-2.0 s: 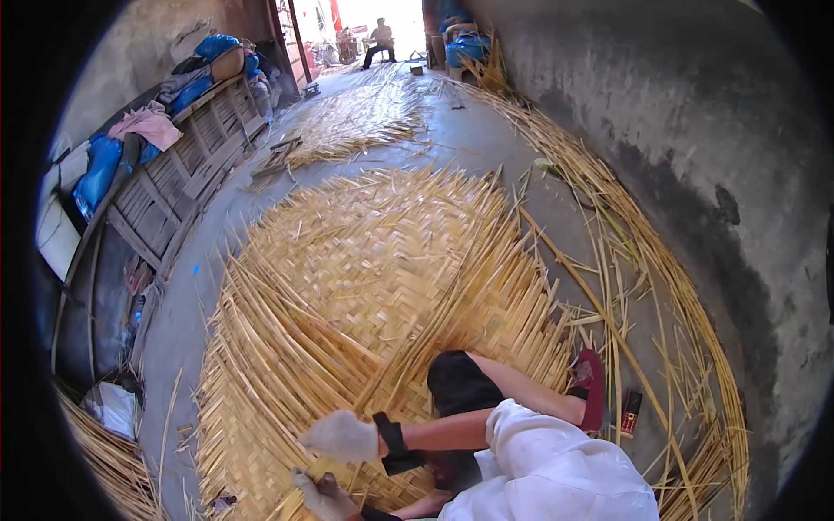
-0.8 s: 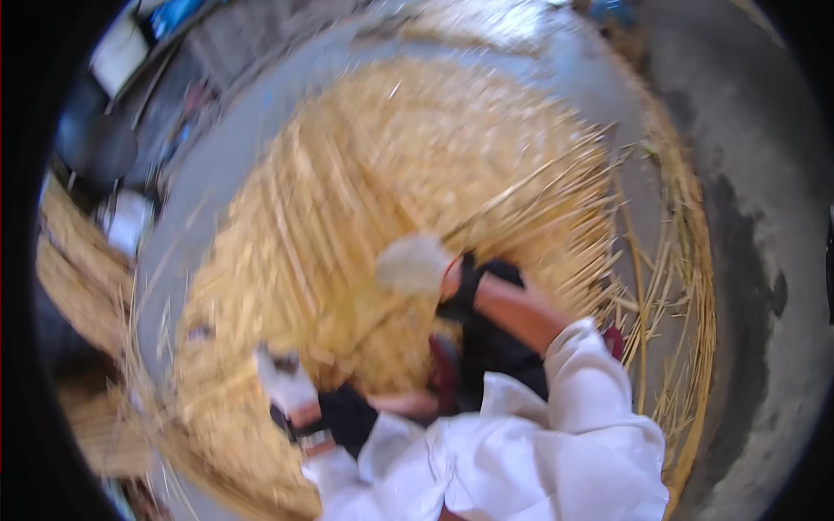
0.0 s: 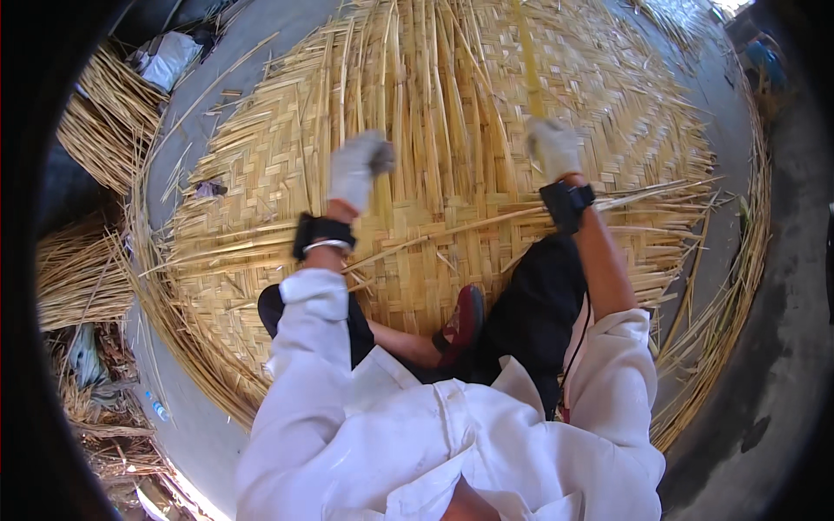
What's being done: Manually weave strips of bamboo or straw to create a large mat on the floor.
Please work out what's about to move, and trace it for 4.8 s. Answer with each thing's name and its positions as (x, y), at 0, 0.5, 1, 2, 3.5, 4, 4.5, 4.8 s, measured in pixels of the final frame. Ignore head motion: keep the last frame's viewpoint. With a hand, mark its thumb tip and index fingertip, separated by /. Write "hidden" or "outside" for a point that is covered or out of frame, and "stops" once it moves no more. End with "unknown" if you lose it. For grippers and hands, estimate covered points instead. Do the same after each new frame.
long flat bamboo strip: (528, 63) (471, 85) (468, 94) (509, 120) (433, 191) (428, 196) stops
left hand: (374, 137)/(380, 134) (450, 146)/(438, 147) (433, 133)/(433, 130) (474, 133)/(492, 145) (383, 219)/(379, 219) stops
right hand: (534, 121)/(531, 134) (469, 145)/(469, 150) (470, 142)/(462, 136) (513, 159)/(506, 151) (508, 178)/(512, 182) stops

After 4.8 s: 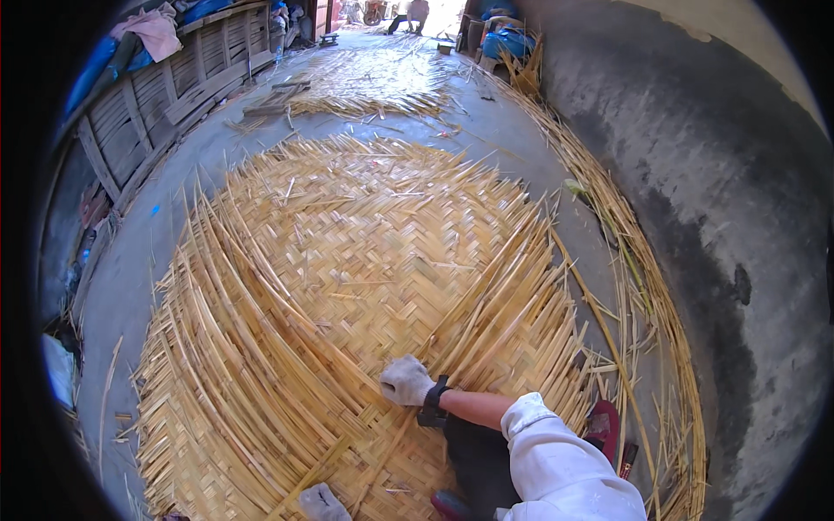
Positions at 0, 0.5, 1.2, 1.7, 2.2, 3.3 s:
long flat bamboo strip: (341, 445) (339, 430) (354, 404) (325, 434) (348, 409) (367, 383)
left hand: (325, 485)/(319, 484) (311, 477)/(310, 478) (317, 440)/(313, 443) (287, 470)/(283, 473) (322, 423)/(313, 424) (331, 400)/(332, 395)
right hand: (386, 385)/(392, 386) (383, 373)/(388, 371) (395, 359)/(393, 352) (392, 365)/(392, 357) (383, 368)/(382, 362) (408, 348)/(405, 346)

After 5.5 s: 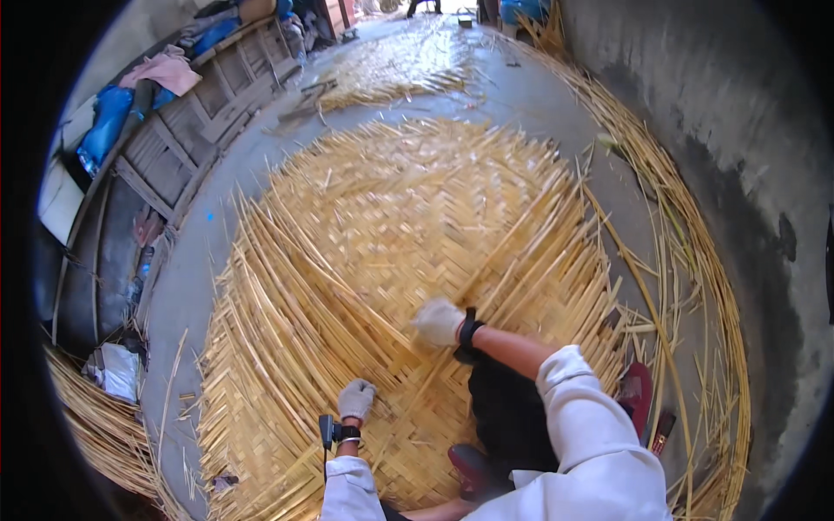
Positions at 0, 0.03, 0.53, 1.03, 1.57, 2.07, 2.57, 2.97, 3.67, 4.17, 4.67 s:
long flat bamboo strip: (391, 369) (390, 369) (389, 366) (396, 378) (378, 401) (359, 420) (360, 421) (341, 433) (354, 346) (337, 342) (334, 344)
left hand: (371, 388)/(367, 390) (371, 388)/(367, 390) (371, 384)/(365, 387) (379, 390)/(375, 393) (367, 416)/(362, 413) (326, 446)/(328, 443) (326, 446)/(326, 444) (307, 451)/(306, 444) (328, 385)/(323, 384) (335, 381)/(337, 377) (339, 387)/(337, 383)
right hand: (426, 328)/(428, 324) (420, 332)/(422, 328) (416, 339)/(418, 334) (426, 343)/(428, 341) (416, 376)/(422, 370) (387, 366)/(393, 353) (395, 371)/(390, 362) (365, 413)/(362, 406) (363, 385)/(374, 389) (359, 384)/(367, 386) (364, 391)/(365, 388)

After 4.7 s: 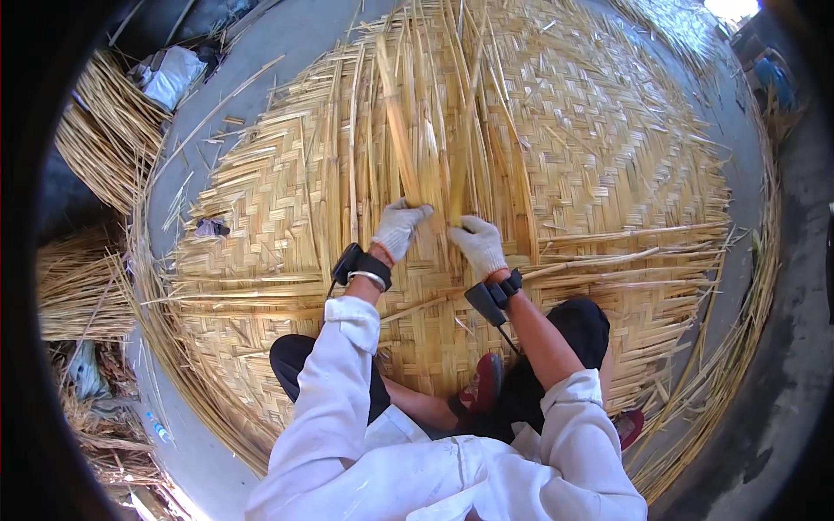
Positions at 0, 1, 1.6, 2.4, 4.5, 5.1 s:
long flat bamboo strip: (461, 163) (377, 261) (425, 158) (419, 159) (345, 187) (339, 235)
left hand: (428, 206)/(428, 199) (346, 255)/(353, 252) (383, 204)/(371, 194) (380, 222)/(380, 220) (347, 231)/(342, 229) (345, 249)/(347, 239)
right hand: (453, 229)/(452, 226) (414, 255)/(414, 249) (405, 239)/(419, 246) (406, 230)/(416, 235) (355, 241)/(366, 245) (359, 236)/(368, 240)

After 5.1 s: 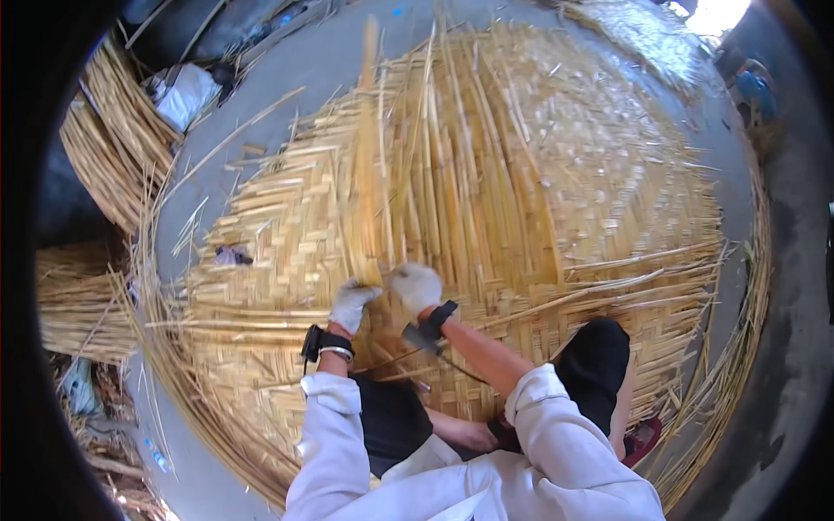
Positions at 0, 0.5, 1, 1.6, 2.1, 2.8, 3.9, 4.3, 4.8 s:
long pale bamboo strip: hidden hidden hidden (237, 433) (333, 434) (399, 390) (485, 358) (470, 360) (447, 359)
left hand: (376, 290)/(377, 280) (335, 300)/(331, 292) (261, 389)/(258, 384) (285, 455)/(287, 454) (300, 440)/(290, 426) (299, 449)/(283, 436) (477, 386)/(472, 368) (431, 354)/(431, 348) (415, 353)/(418, 352)
right hand: (391, 277)/(399, 282) (396, 307)/(397, 303) (481, 293)/(476, 283) (600, 245)/(594, 242) (550, 303)/(538, 283) (679, 202)/(669, 191) (514, 357)/(515, 348) (494, 365)/(495, 361) (475, 362)/(474, 350)

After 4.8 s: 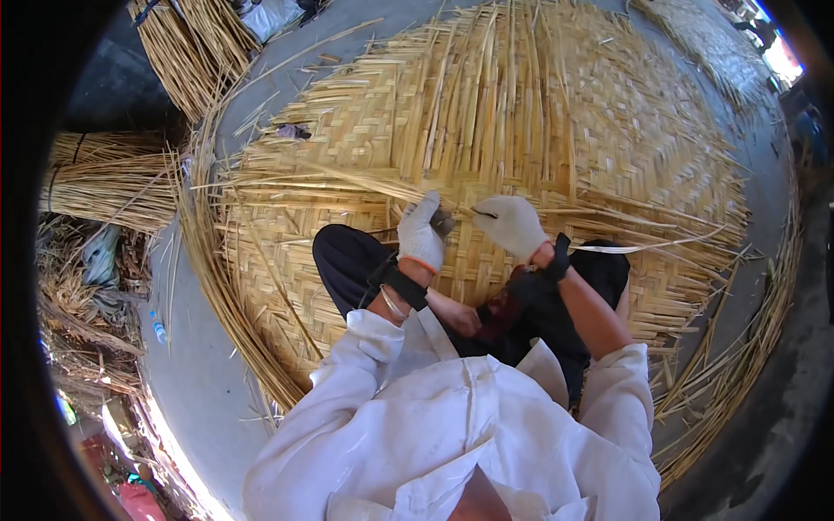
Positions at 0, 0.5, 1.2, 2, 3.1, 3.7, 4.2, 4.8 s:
long pale bamboo strip: (459, 208) (456, 210) (477, 209) (448, 183) (365, 105) (355, 104) (381, 111) (468, 158)
left hand: (433, 195)/(436, 198) (424, 192)/(433, 191) (438, 195)/(449, 197) (442, 192)/(435, 172) (382, 132)/(391, 134) (384, 124)/(393, 128) (397, 138)/(403, 140) (409, 155)/(406, 158)
right hand: (482, 216)/(484, 208) (486, 220)/(483, 213) (508, 223)/(505, 205) (469, 193)/(473, 193) (451, 129)/(463, 135) (459, 138)/(467, 134) (429, 132)/(434, 128) (577, 179)/(578, 171)

